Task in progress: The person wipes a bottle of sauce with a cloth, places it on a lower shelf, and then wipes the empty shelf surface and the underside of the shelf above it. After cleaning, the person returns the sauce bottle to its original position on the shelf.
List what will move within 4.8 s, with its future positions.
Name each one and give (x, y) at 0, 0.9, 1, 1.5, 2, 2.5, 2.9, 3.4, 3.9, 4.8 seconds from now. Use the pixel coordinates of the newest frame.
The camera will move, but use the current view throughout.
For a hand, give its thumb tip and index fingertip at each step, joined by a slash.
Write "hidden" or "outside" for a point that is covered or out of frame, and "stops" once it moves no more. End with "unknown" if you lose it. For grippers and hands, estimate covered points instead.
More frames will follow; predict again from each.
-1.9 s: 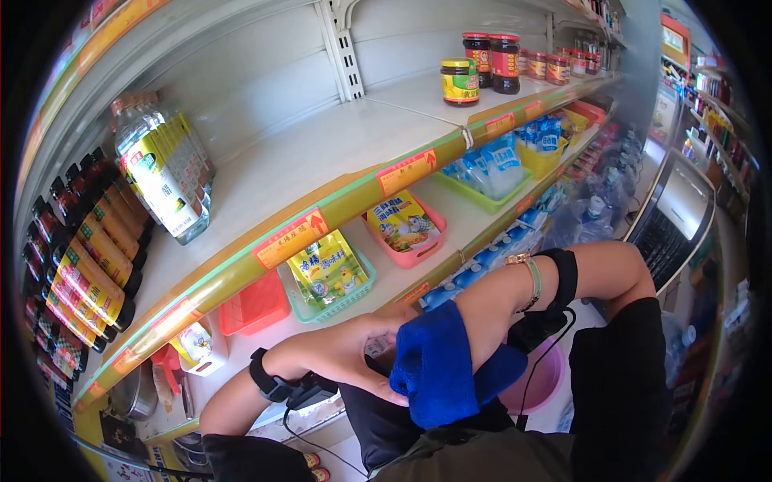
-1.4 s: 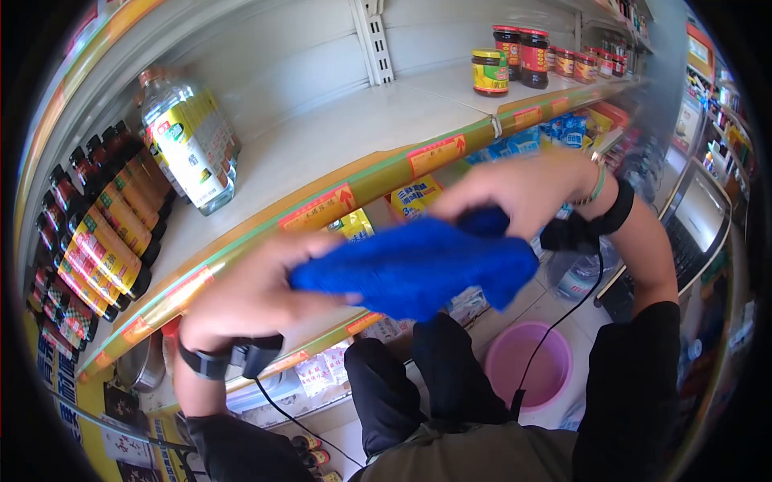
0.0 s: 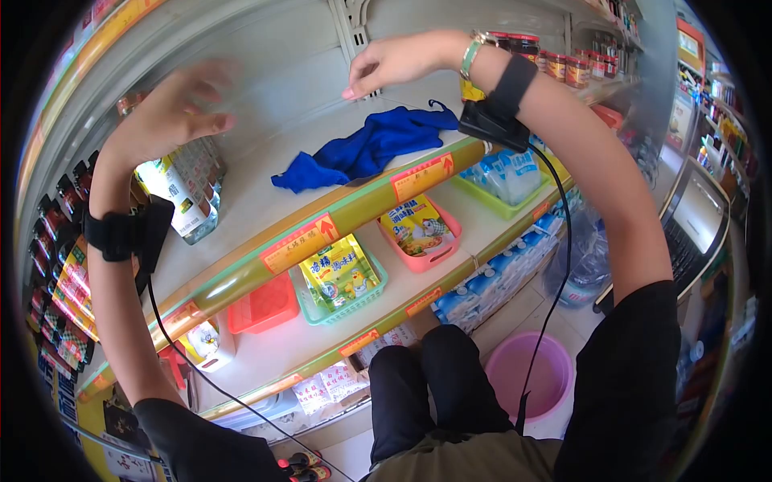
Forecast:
blue cleaning cloth: (364, 147) (400, 147) (390, 159) (371, 136) (361, 123) (344, 113) (351, 107) (354, 112) (360, 132) (307, 190)
left hand: (228, 123)/(236, 73) (441, 144)/(361, 185) (440, 126)/(375, 170) (412, 80)/(367, 119) (376, 74)/(361, 109) (352, 80)/(342, 101) (349, 108)/(327, 105) (348, 118)/(338, 109) (354, 141)/(336, 129) (298, 178)/(290, 182)
right hand: (351, 103)/(362, 87) (428, 160)/(437, 159) (424, 160)/(439, 160) (409, 131)/(402, 125) (390, 113)/(388, 102) (358, 114)/(353, 100) (365, 104)/(368, 94) (375, 109)/(375, 103) (385, 129)/(393, 117) (295, 171)/(308, 174)

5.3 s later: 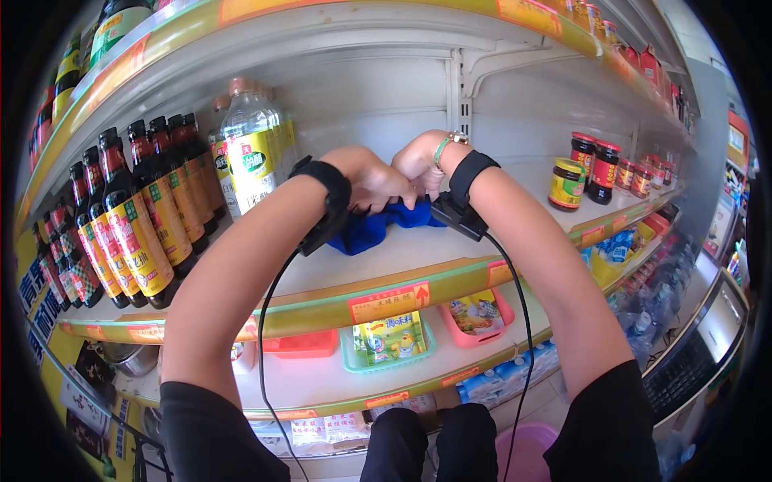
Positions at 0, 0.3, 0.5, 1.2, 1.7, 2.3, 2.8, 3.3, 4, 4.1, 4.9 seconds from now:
blue cleaning cloth: (381, 222) (380, 208) (383, 198) (392, 194) (408, 212) (468, 242) (497, 227) (485, 208) (499, 197) (502, 203) (501, 251)
right hand: (384, 197)/(395, 199) (383, 187)/(392, 194) (392, 187)/(392, 184) (407, 192)/(412, 186) (426, 208)/(434, 208) (507, 237)/(503, 228) (521, 219)/(515, 208) (507, 204)/(502, 194) (506, 202)/(510, 200) (508, 208)/(514, 207) (535, 259)/(534, 251)

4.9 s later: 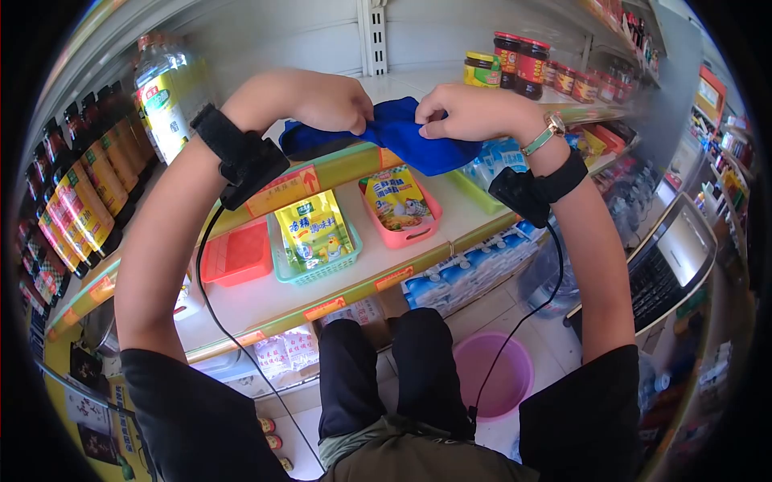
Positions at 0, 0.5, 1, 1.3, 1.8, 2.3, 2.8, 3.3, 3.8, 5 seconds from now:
blue cleaning cloth: (388, 129) (355, 125) (345, 111) (340, 105) (335, 102) (340, 104) (337, 107) (336, 114) (343, 131) (328, 122)
left hand: (361, 133)/(363, 120) (344, 132)/(331, 125) (336, 109)/(324, 104) (330, 100)/(324, 93) (330, 93)/(327, 90) (333, 100)/(327, 93) (325, 109)/(314, 100) (321, 118)/(315, 111) (314, 138)/(306, 138) (288, 124)/(282, 114)
right hand: (427, 134)/(430, 129) (401, 125)/(397, 116) (375, 110)/(382, 105) (367, 101)/(380, 97) (364, 82)/(361, 76) (366, 99)/(375, 94) (364, 109)/(371, 93) (365, 116)/(375, 106) (359, 132)/(369, 111) (333, 116)/(334, 111)

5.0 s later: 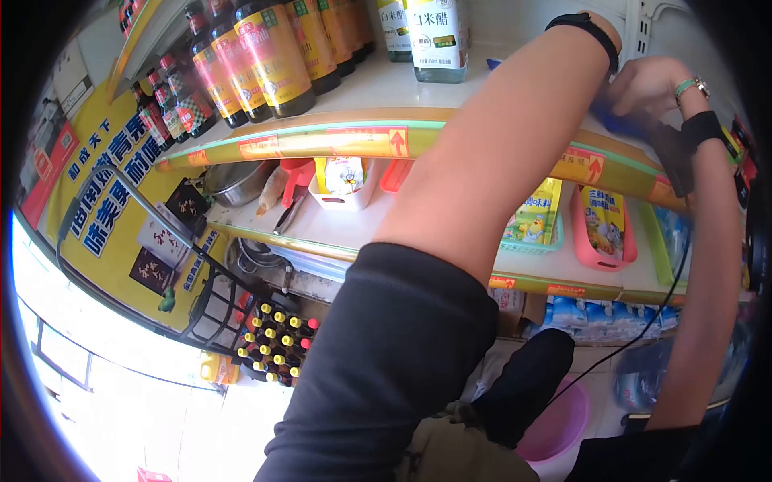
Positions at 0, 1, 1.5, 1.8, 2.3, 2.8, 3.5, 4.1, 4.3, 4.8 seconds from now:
blue cleaning cloth: (607, 113) (603, 85) (605, 90) (598, 82) (578, 68) (587, 76) (582, 73) (592, 88) (595, 85) (585, 78)
left hand: (565, 88)/(555, 73) (587, 75)/(582, 73) (590, 82)/(575, 75) (577, 72)/(566, 69) (575, 66)/(554, 59) (576, 69)/(581, 71) (569, 70)/(557, 61) (599, 88)/(595, 80) (588, 76)/(580, 69) (571, 66)/(568, 67)
right hand: (621, 114)/(615, 106) (609, 86)/(607, 80) (613, 90)/(605, 77) (607, 89)/(594, 80) (603, 81)/(594, 67) (613, 87)/(611, 77) (598, 81)/(591, 74) (603, 84)/(597, 72) (599, 77)/(605, 79) (604, 77)/(602, 76)

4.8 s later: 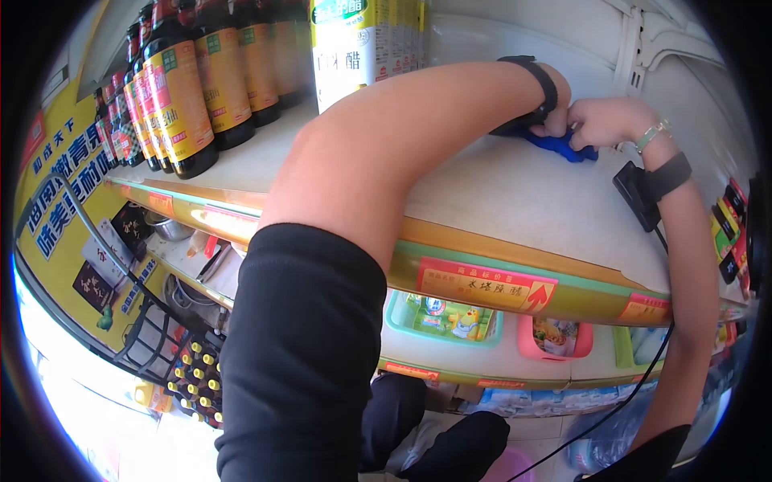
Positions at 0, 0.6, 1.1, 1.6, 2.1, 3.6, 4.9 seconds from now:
blue cleaning cloth: (555, 143) (574, 157) (579, 157) (566, 156) (567, 154) (514, 116) (604, 151)
left hand: (539, 128)/(535, 129) (581, 155)/(566, 150) (573, 149)/(556, 145) (567, 149)/(547, 134) (563, 150)/(547, 140) (511, 110)/(491, 96) (627, 163)/(612, 152)
right hand: (581, 143)/(578, 140) (597, 141)/(595, 143) (589, 148)/(590, 147) (583, 151)/(578, 137) (582, 144)/(577, 138) (573, 131)/(544, 118) (647, 151)/(640, 145)

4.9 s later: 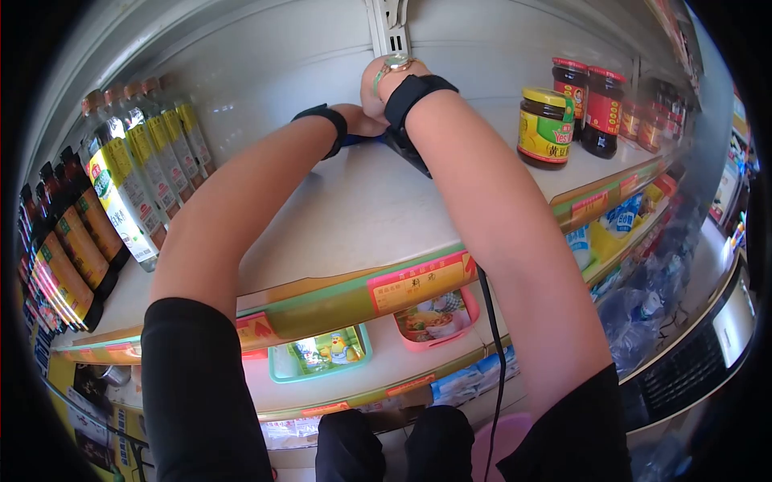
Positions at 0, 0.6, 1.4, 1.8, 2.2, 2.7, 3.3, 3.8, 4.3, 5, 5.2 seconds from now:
blue cleaning cloth: (362, 139) (370, 139) (275, 159) (271, 165) (295, 165) (300, 174) (307, 243) (441, 247) (378, 192) (381, 193) (375, 201)
left hand: (397, 131)/(389, 128) (396, 134)/(409, 125) (282, 156)/(261, 157) (284, 158)/(262, 151) (325, 152)/(325, 152) (326, 170)/(321, 165) (269, 261)/(283, 252) (413, 287)/(391, 262) (500, 211)/(429, 184) (503, 215)/(438, 212) (505, 251)/(440, 247)
right hand: (393, 110)/(391, 108) (408, 102)/(409, 101) (314, 154)/(318, 142) (319, 157)/(320, 138) (347, 150)/(346, 137) (338, 186)/(354, 158) (338, 198)/(355, 173) (448, 221)/(483, 209) (459, 183)/(455, 167) (456, 183)/(449, 171) (463, 199)/(458, 185)

